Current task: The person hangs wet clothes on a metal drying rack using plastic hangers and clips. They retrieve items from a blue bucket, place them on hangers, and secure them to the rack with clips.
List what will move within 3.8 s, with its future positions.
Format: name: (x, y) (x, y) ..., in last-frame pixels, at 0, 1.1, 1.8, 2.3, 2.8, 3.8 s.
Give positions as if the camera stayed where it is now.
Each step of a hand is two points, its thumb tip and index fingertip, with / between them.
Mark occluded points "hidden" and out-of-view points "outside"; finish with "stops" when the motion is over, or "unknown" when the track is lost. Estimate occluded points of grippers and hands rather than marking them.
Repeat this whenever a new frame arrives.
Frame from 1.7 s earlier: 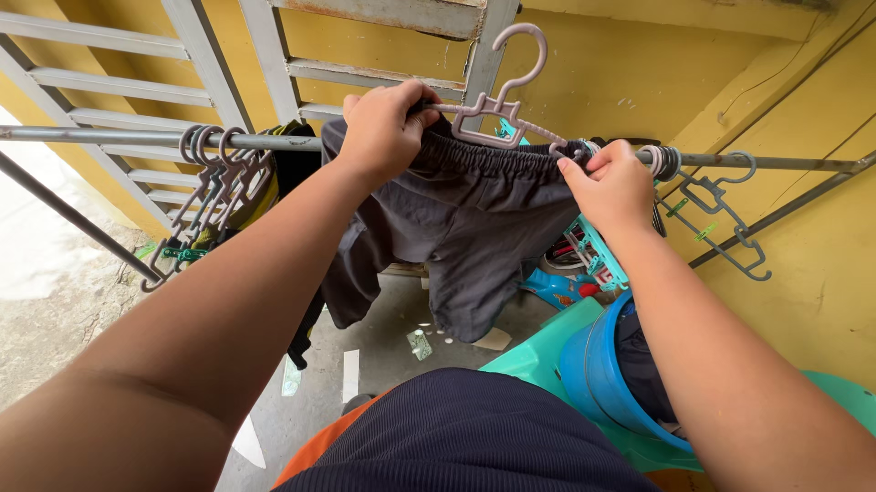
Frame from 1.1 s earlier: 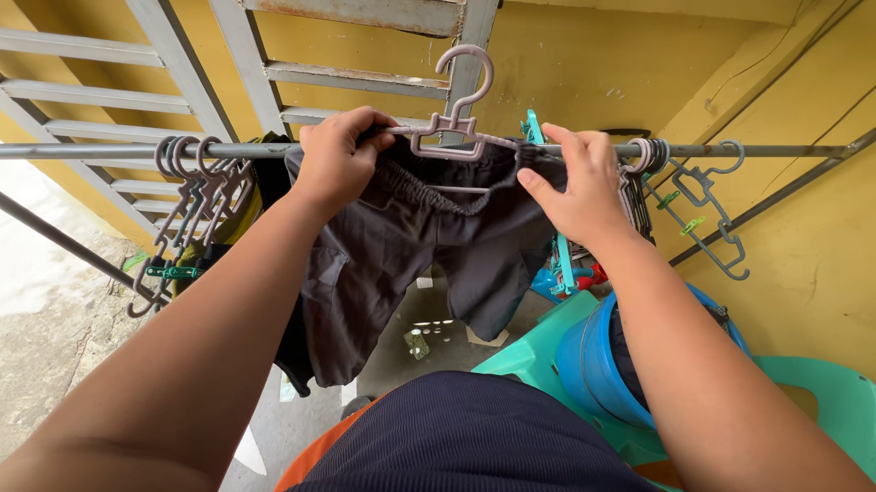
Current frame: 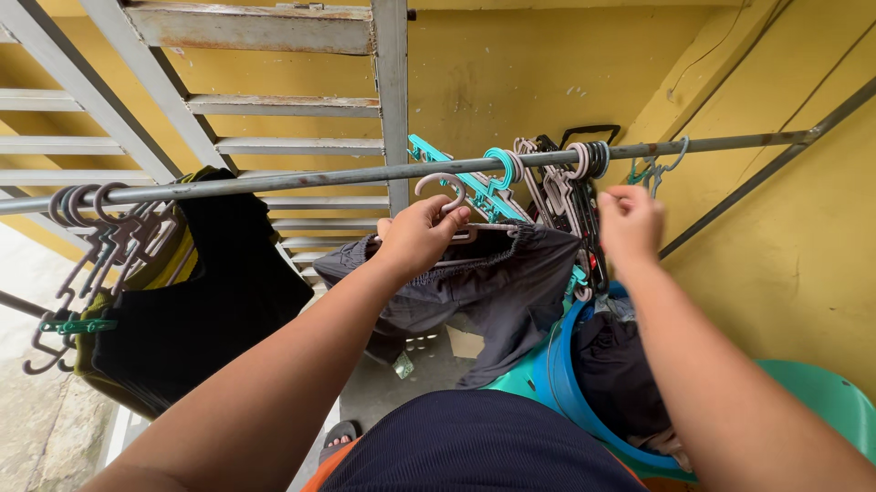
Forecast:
gray cargo pants: (458, 284) (466, 276) (452, 283) (403, 285) (371, 283) (375, 304)
pale pink plastic hanger: (458, 230) (439, 230) (433, 230) (386, 215) (360, 215) (362, 243)
lime green clothespin: hidden (595, 214) (613, 247) (651, 285) (476, 210) (432, 277)
left hand: (467, 210)/(459, 218) (454, 211)/(443, 215) (449, 210)/(438, 210) (403, 190)/(397, 198) (370, 189)/(364, 198) (381, 220)/(377, 230)
right hand: (605, 198)/(610, 198) (593, 221)/(584, 208) (624, 243)/(623, 257) (664, 287)/(659, 289) (503, 210)/(496, 200) (424, 289)/(438, 273)

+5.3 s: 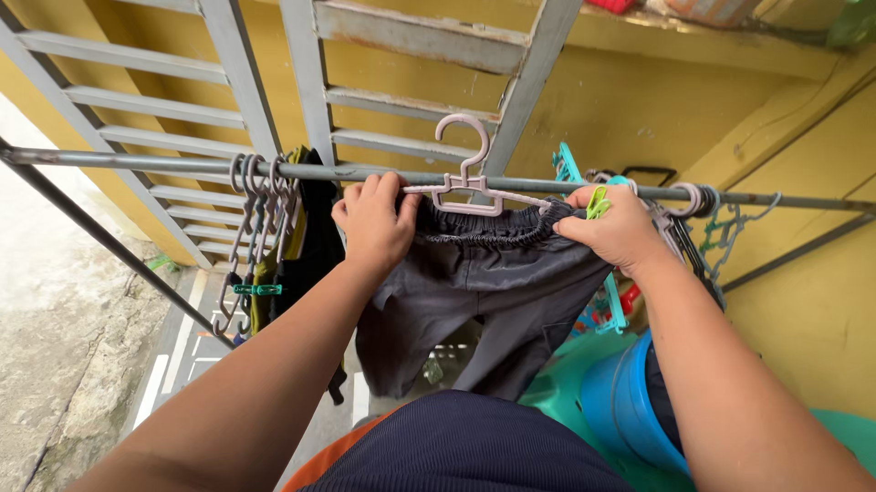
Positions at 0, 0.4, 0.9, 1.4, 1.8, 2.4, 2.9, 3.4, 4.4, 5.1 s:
gray cargo pants: (472, 280) (417, 194) outside (262, 24) (426, 253) stops
pale pink plastic hanger: (465, 191) outside outside hidden hidden hidden hidden hidden hidden hidden
lime green clothespin: (598, 204) outside outside outside hidden hidden hidden hidden hidden hidden
dark gray stretchy garment: (661, 390) (661, 390) (661, 390) (661, 390) (661, 390) (661, 390) (675, 398) (727, 385) (750, 378) (768, 322)
left hand: (416, 198)/(403, 189) (289, 23)/(271, 8) outside outside (475, 231)/(458, 185) (604, 397)/(613, 392) (622, 398)/(621, 394) (697, 347)/(695, 358) (751, 273)/(742, 278) (732, 177)/(753, 149)
right hand: (558, 229)/(559, 224) (532, 49)/(506, 29) outside outside (436, 71)/(457, 9) (662, 400)/(675, 392) (651, 411)/(671, 409) (749, 409)/(742, 384) (804, 383)/(820, 384) (795, 358)/(724, 367)

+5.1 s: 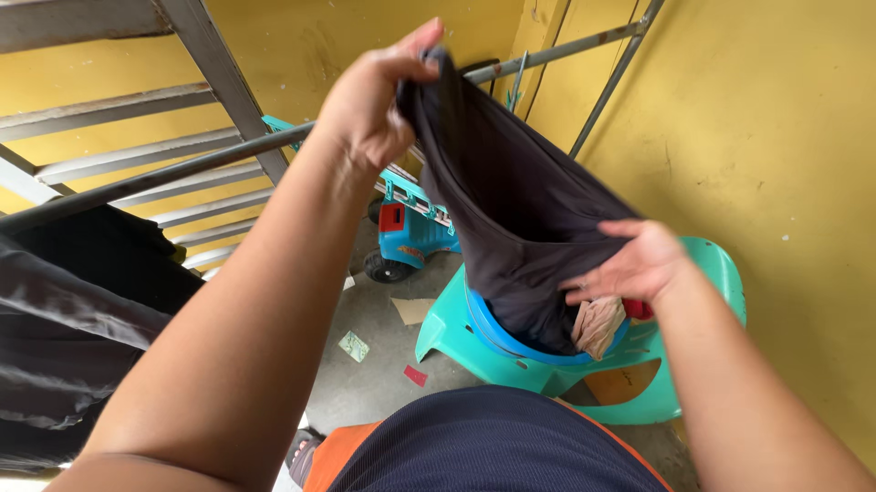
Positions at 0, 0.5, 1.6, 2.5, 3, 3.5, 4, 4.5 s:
dark gray stretchy garment: (520, 212) (588, 227) (576, 204) (456, 253) (290, 256) (304, 233) (347, 237) (297, 281)
left hand: (424, 73)/(434, 30) (472, 211)/(490, 222) (477, 72)/(475, 77) (325, 206)/(360, 214) (148, 183)/(160, 194) (123, 165)/(130, 164) (174, 158)/(184, 160) (263, 153)/(276, 155)
right hand: (598, 221)/(560, 252) (727, 120)/(681, 130) (807, 156)/(786, 186) (562, 142)/(533, 166) (374, 172)/(353, 185) (445, 187)/(451, 182) (467, 167)/(470, 158) (487, 157)/(489, 151)

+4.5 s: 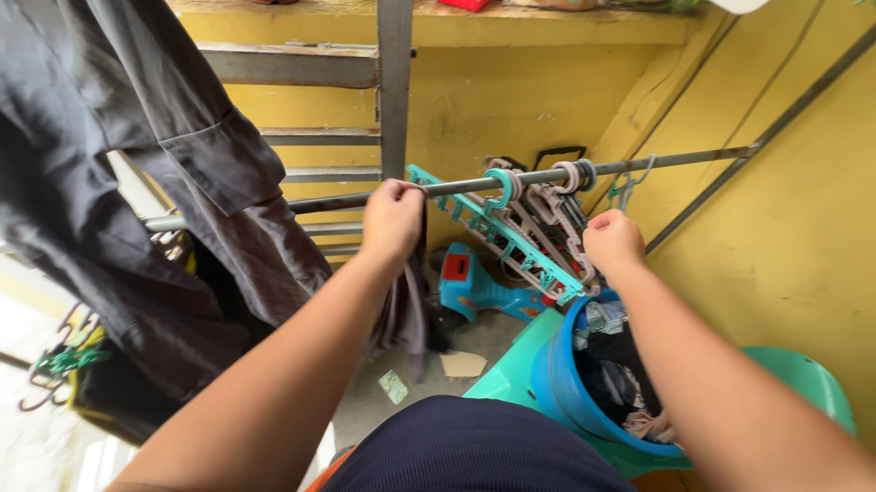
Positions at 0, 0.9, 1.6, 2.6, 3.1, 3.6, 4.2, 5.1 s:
dark gray stretchy garment: (407, 307) (416, 307) (410, 303) (438, 312) (406, 307) (421, 292) (436, 301) (393, 258)
pale pink plastic hanger: (564, 225) (564, 221) (606, 275) (498, 277) (489, 264) (483, 203) (508, 191) (391, 87)
left hand: (415, 189)/(421, 193) (393, 210)/(396, 213) (413, 191)/(405, 209) (469, 248)/(481, 243) (459, 245)/(468, 237) (461, 210)/(442, 211) (487, 200)/(469, 194) (377, 111)/(365, 117)
right hand: (592, 233)/(594, 228) (580, 215)/(586, 214) (647, 307)/(638, 308) (524, 290)/(522, 294) (521, 276)/(518, 287) (516, 252)/(518, 242) (479, 308)/(470, 306) (471, 301)/(473, 283)

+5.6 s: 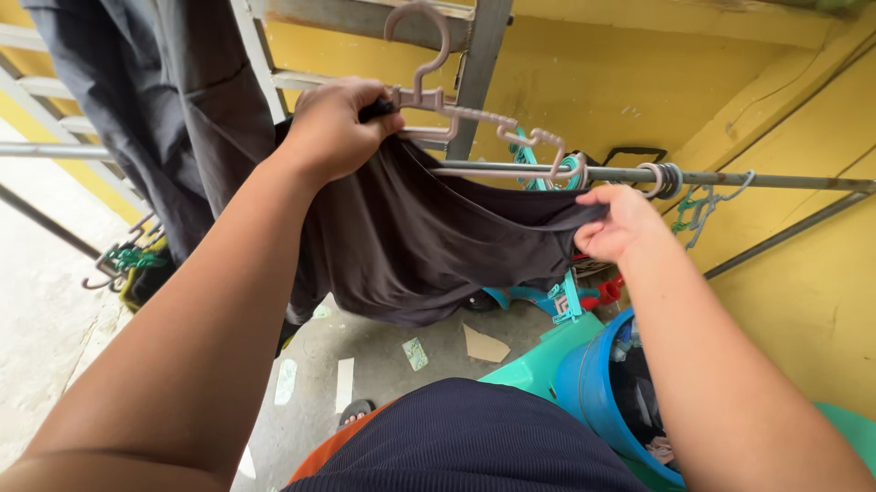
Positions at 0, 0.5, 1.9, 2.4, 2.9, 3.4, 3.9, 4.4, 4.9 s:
dark gray stretchy garment: (431, 239) (459, 203) (454, 245) (476, 232) (484, 254) (502, 277) (514, 267) (547, 272) (595, 264)
pale pink plastic hanger: (422, 109) (449, 88) (479, 127) (516, 140) (518, 157) (511, 179) (532, 184) (531, 209) (579, 200)
left hand: (400, 123)/(388, 108) (432, 106)/(417, 96) (429, 130)/(412, 122) (388, 124)/(386, 134) (446, 154)/(445, 156) (468, 194)/(459, 167) (555, 170)/(524, 181) (550, 192)/(527, 198) (598, 185)/(573, 191)
right hand: (586, 197)/(585, 196) (618, 180)/(579, 187) (558, 161)/(575, 158) (587, 180)/(600, 183) (595, 190)/(612, 194) (583, 214)/(592, 209) (588, 220)/(587, 209) (701, 221)/(692, 220) (652, 219)/(661, 189)

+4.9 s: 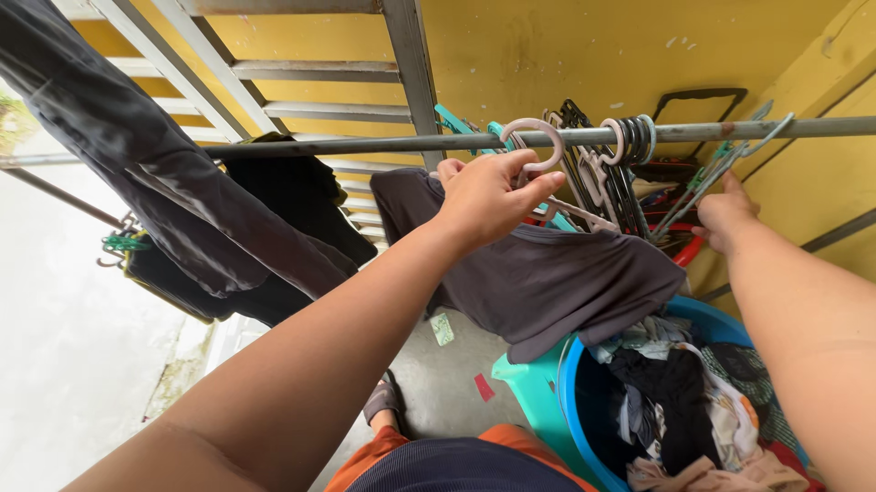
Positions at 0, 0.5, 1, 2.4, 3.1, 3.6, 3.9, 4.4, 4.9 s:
dark gray stretchy garment: (554, 280) (576, 273) (556, 287) (318, 302) (422, 343) (341, 290) (333, 269) (321, 288) (293, 209)
pale pink plastic hanger: (541, 198) (566, 196) (531, 197) (324, 197) (360, 238) (346, 201) (334, 184) (318, 204) (286, 178)
green clothespin: (701, 189) (715, 215) (753, 274) (369, 262) (525, 313) (388, 273) (379, 245) (367, 251) (347, 259)
left hand: (560, 181)/(538, 186) (580, 178)/(559, 183) (551, 176)/(535, 171) (371, 151)/(375, 165) (408, 188)/(405, 209) (374, 160)/(367, 155) (359, 143)/(323, 106) (341, 151)/(336, 133) (487, 254)/(517, 213)
right hand: (699, 202)/(719, 163) (715, 212)/(729, 222) (799, 264)/(799, 272) (412, 275)/(440, 212) (553, 324)/(570, 306) (412, 275)/(429, 239) (403, 247)/(415, 229) (389, 254)/(404, 235) (580, 293)/(587, 284)

